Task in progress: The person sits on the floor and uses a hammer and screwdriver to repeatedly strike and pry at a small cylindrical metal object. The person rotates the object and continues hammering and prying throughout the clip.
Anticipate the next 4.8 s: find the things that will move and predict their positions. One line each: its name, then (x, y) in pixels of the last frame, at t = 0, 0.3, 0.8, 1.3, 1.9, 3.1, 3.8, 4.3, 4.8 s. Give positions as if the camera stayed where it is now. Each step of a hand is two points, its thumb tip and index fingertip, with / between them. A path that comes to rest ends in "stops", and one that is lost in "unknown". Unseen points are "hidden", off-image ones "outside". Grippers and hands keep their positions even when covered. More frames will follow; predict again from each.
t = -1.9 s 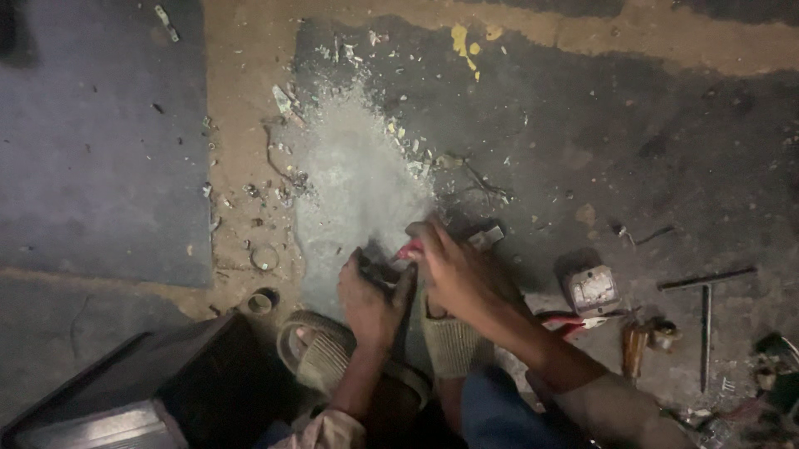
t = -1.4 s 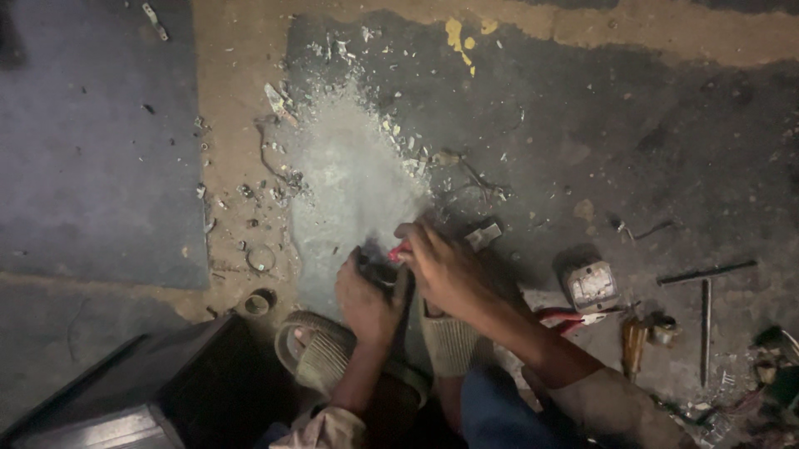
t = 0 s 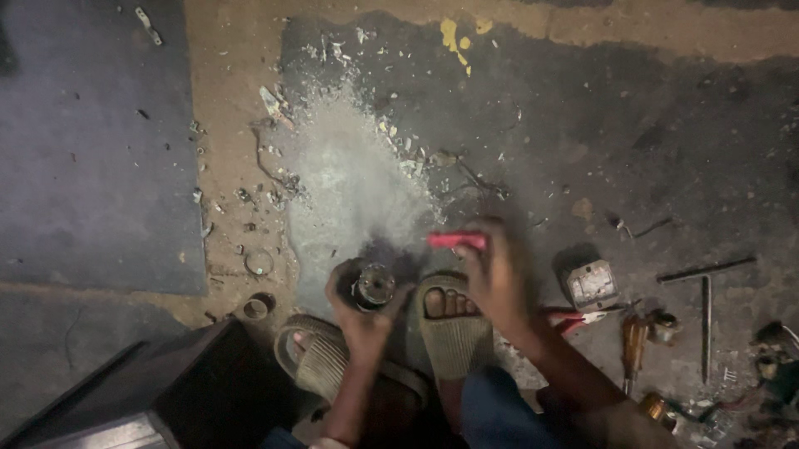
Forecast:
red-handled screwdriver: (449, 241) (421, 264) (411, 269) (393, 260) hidden (400, 263) (406, 256) (394, 254) (390, 258)
hammer: (475, 245) (475, 245) (475, 245) (475, 245) (475, 245) (464, 255) (510, 273) (446, 262) (484, 236)
left hand: (407, 289)/(345, 265) (410, 289)/(353, 267) (412, 289)/(366, 268) (407, 286)/(366, 256) (393, 278)/(376, 249) (408, 262)/(388, 250) (412, 263)/(393, 245) (401, 260)/(380, 238) (399, 264)/(378, 249)
right hand: (463, 244)/(474, 224) (436, 275)/(444, 246) (422, 276)/(420, 251) (393, 267)/(394, 249) (389, 276)/(384, 248) (492, 310)/(498, 282) (480, 295)/(491, 275) (458, 305)/(474, 287) (466, 272)/(494, 232)

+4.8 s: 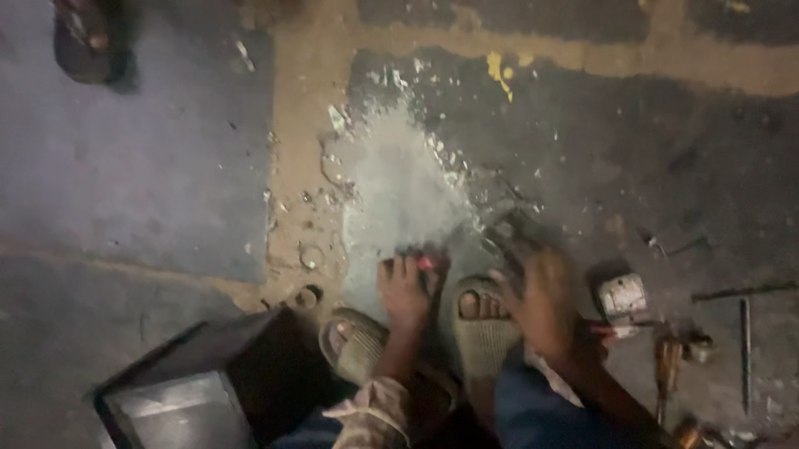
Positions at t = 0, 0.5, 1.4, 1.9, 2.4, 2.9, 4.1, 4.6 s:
red-handled screwdriver: (426, 263) (445, 243) (450, 260) (447, 261) (440, 259) (430, 262) (425, 278) (430, 275)
hammer: (512, 243) (500, 232) (500, 232) (500, 232) (500, 232) (500, 232) (503, 253) (483, 269)
left hand: (433, 269)/(415, 255) (439, 271)/(400, 247) (430, 291)/(393, 262) (430, 295)/(396, 270) (434, 290)/(390, 261) (426, 280)/(414, 256) (431, 274)/(414, 257) (436, 269)/(414, 260)
right hand: (495, 277)/(521, 242) (443, 239)/(456, 212) (451, 267)/(459, 247) (447, 268)/(454, 247) (438, 269)/(445, 247) (429, 272)/(434, 252) (515, 287)/(520, 271) (506, 315)/(516, 277)

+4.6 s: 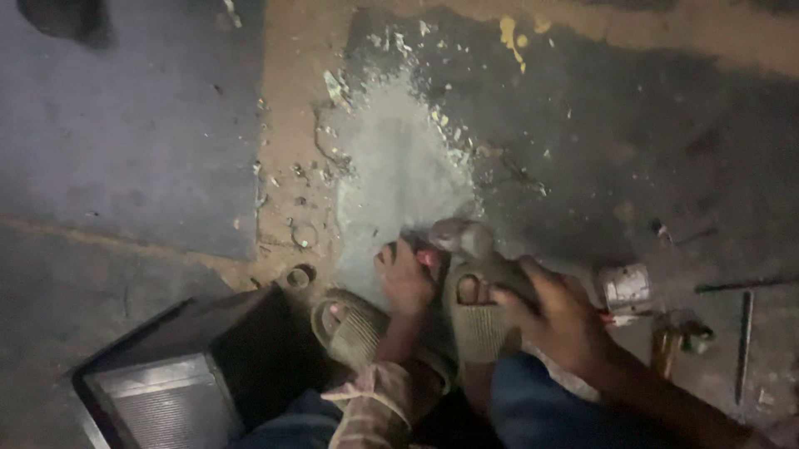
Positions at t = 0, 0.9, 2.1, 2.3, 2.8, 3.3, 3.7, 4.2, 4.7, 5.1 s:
small metal cylinder: hidden hidden (404, 260) (400, 267) (397, 269) (395, 270) (398, 278) (420, 283) (382, 314) (357, 370)
red-handled screwdriver: (426, 258) (448, 256) (423, 249) (441, 230) (437, 251) (430, 256) (497, 246) (515, 268) stops
hammer: (487, 256) (470, 292) (525, 242) stops
red-handled long-nose pliers: (617, 319) (617, 319) (617, 319) (617, 319) (617, 319) (617, 319) (617, 319) (617, 319) (617, 319) (594, 340)
left hand: (432, 252)/(409, 242) (438, 252)/(421, 233) (424, 261)/(389, 233) (424, 261)/(381, 255) (422, 268)/(384, 257) (416, 267)/(383, 253) (431, 291)/(391, 257) (453, 305)/(416, 260) (386, 311)/(380, 300) (368, 378)/(369, 356)
right hand: (505, 302)/(517, 264) (487, 314)/(490, 273) (417, 257)/(422, 236) (432, 229)/(444, 207) (436, 261)/(444, 235) (431, 269)/(435, 247) (507, 259)/(515, 243) (515, 305)/(523, 295) (588, 365)/(596, 353) (619, 329)/(636, 301)

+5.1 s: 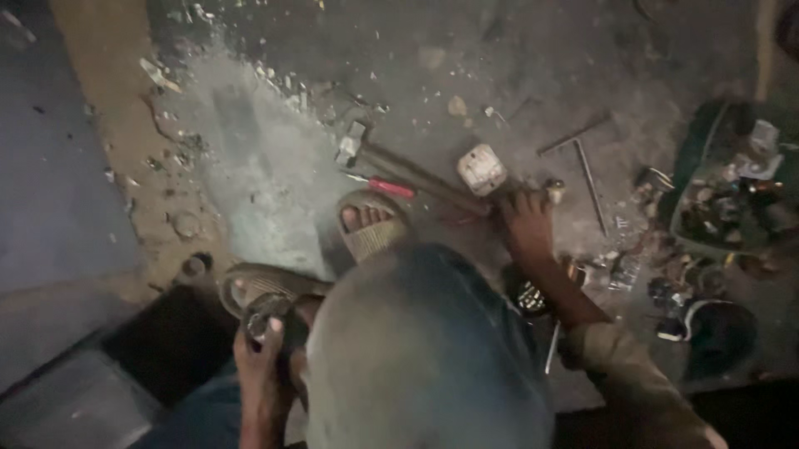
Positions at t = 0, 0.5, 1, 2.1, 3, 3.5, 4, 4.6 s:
small metal cylinder: (268, 321) (284, 363) (265, 362) (252, 367) (241, 371) (235, 321) (236, 349) (220, 412)
red-handled long-nose pliers: (461, 223) (426, 249) (378, 283) (333, 315) (328, 307) (343, 284) (334, 306) (340, 330)
left hand: (278, 322)/(280, 307) (321, 368)/(277, 337) (303, 360)/(241, 340) (289, 358)/(205, 353) (279, 362)/(192, 347) (254, 318)/(239, 287) (273, 351)/(232, 322) (253, 420)/(192, 338)
right hand: (486, 210)/(490, 181) (593, 218)/(605, 187) (385, 308)/(394, 256) (352, 339)/(340, 314) (368, 336)/(346, 310) (368, 328)/(352, 290) (362, 342)/(344, 308) (350, 369)/(332, 330)

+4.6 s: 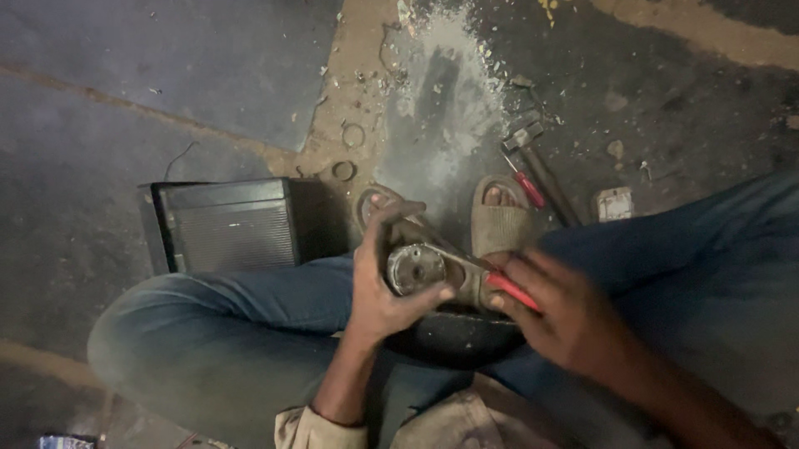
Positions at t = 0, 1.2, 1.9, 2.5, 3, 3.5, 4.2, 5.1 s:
small metal cylinder: (416, 271) (398, 284) (403, 281) (415, 289) (396, 239) (427, 203) (433, 204) (442, 201)
red-handled screwdriver: (527, 185) (527, 185) (527, 185) (527, 185) (527, 185) (527, 185) (518, 194) (481, 158)
red-handled long-nose pliers: (488, 273) (474, 302) (479, 281) (506, 247) (552, 187) (582, 147) stops
left hand: (449, 286)/(416, 208) (333, 272)/(409, 257) (347, 271)/(420, 237) (369, 263)/(428, 232) (419, 249)/(397, 214) (442, 216)/(419, 180) (451, 218)/(424, 185) (450, 219)/(428, 182)
right hand: (499, 302)/(493, 266) (496, 320)/(502, 355) (498, 331)/(491, 303) (514, 289)/(509, 263) (717, 160)/(720, 140) (532, 207)/(544, 199) (526, 236)/(533, 218) (488, 200)/(471, 174)

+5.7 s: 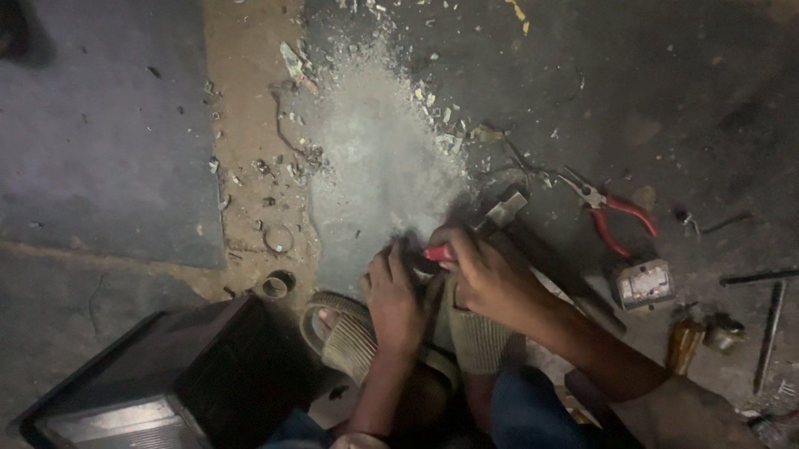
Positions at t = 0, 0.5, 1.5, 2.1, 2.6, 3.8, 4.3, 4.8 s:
red-handled screwdriver: (436, 253) (435, 254) (432, 264) (436, 262) (427, 267) (387, 235) (398, 247) (405, 259)
hammer: (514, 226) (514, 226) (521, 236) (497, 287) (546, 274) (521, 278) (517, 278) (512, 273)
left hand: (440, 275)/(396, 239) (440, 273)/(396, 236) (426, 262)/(418, 239) (436, 258)/(424, 245) (434, 252)/(419, 237) (395, 247)/(383, 225) (404, 253)/(400, 239) (422, 251)/(413, 239)
right hand: (463, 277)/(441, 244) (462, 270)/(442, 240) (518, 265)/(543, 240) (519, 332)/(538, 293) (553, 320)/(560, 293) (527, 315)/(527, 302) (523, 319)/(519, 302) (516, 315)/(526, 285)

